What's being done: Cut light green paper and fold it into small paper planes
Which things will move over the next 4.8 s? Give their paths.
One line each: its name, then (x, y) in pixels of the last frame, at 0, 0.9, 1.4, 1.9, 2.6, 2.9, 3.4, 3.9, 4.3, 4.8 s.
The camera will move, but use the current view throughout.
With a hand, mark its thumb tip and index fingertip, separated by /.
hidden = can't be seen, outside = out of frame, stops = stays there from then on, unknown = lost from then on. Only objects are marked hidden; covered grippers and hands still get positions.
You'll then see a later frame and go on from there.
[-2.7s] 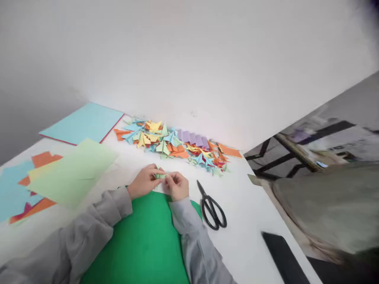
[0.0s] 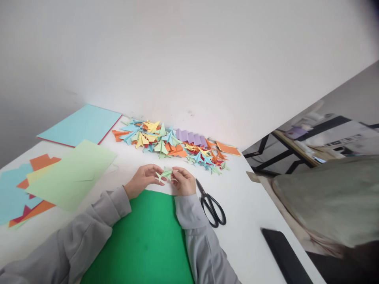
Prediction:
small light green paper plane: (166, 174) (159, 174) (158, 176) (160, 174) (158, 174) (158, 176) (158, 177) stops
left hand: (163, 181)/(162, 174) (162, 174)/(162, 173) (162, 174)/(163, 172) (163, 178)/(164, 169) (163, 180)/(162, 176) (165, 183)/(162, 179) (163, 180)/(160, 179) (165, 182)/(163, 181) stops
right hand: (173, 170)/(173, 169) (163, 177)/(161, 174) (164, 177)/(162, 177) (166, 177)/(166, 178) (164, 178)/(163, 180) (164, 181)/(164, 183) (165, 180)/(165, 179) (165, 180)/(166, 181) (165, 181)/(166, 181) (164, 184)/(167, 183)

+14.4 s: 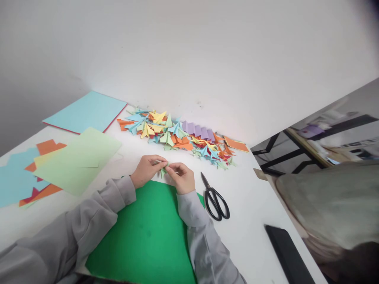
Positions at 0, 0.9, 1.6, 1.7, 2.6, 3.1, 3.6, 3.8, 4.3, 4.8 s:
small light green paper plane: (162, 172) (167, 182) (166, 160) (166, 160) (172, 170) stops
left hand: (168, 164)/(169, 163) (173, 172)/(173, 163) (163, 155)/(159, 155) (164, 157)/(159, 156) (167, 161)/(167, 163) (168, 164)/(167, 164) (164, 165)/(168, 166) (164, 166)/(168, 167) (166, 162)/(169, 162) (168, 163)/(167, 167)
right hand: (166, 168)/(168, 167) (178, 160)/(168, 161) (175, 165)/(176, 161) (173, 165)/(175, 161) (176, 166)/(174, 166) stops

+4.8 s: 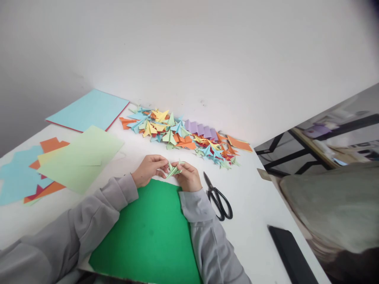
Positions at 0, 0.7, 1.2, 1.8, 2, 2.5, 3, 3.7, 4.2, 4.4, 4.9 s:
left hand: (171, 162)/(169, 166) (172, 164)/(166, 167) (172, 163)/(168, 167) (171, 164)/(168, 166) (169, 163)/(168, 166) (169, 164)/(168, 166) (170, 164)/(168, 166) (171, 168)/(168, 169) stops

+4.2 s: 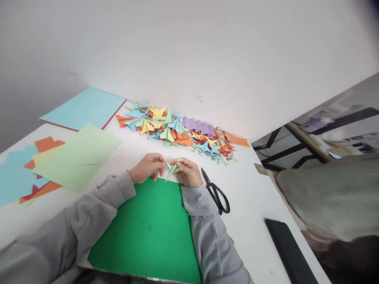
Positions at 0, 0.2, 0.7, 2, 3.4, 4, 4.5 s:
small light green paper plane: (173, 169) (173, 170) (174, 170) (176, 167) (175, 169) (174, 167) (175, 160)
left hand: (168, 166)/(165, 165) (167, 166)/(163, 165) (169, 166)/(165, 166) (169, 163)/(166, 163) (164, 162)/(169, 162) (164, 160)/(166, 162) (169, 159)/(166, 156)
right hand: (176, 162)/(172, 163) (176, 163)/(173, 164) (177, 162)/(173, 163) (179, 161)/(176, 162) (178, 162)/(176, 164) (178, 161)/(174, 162) (180, 158)/(177, 155)

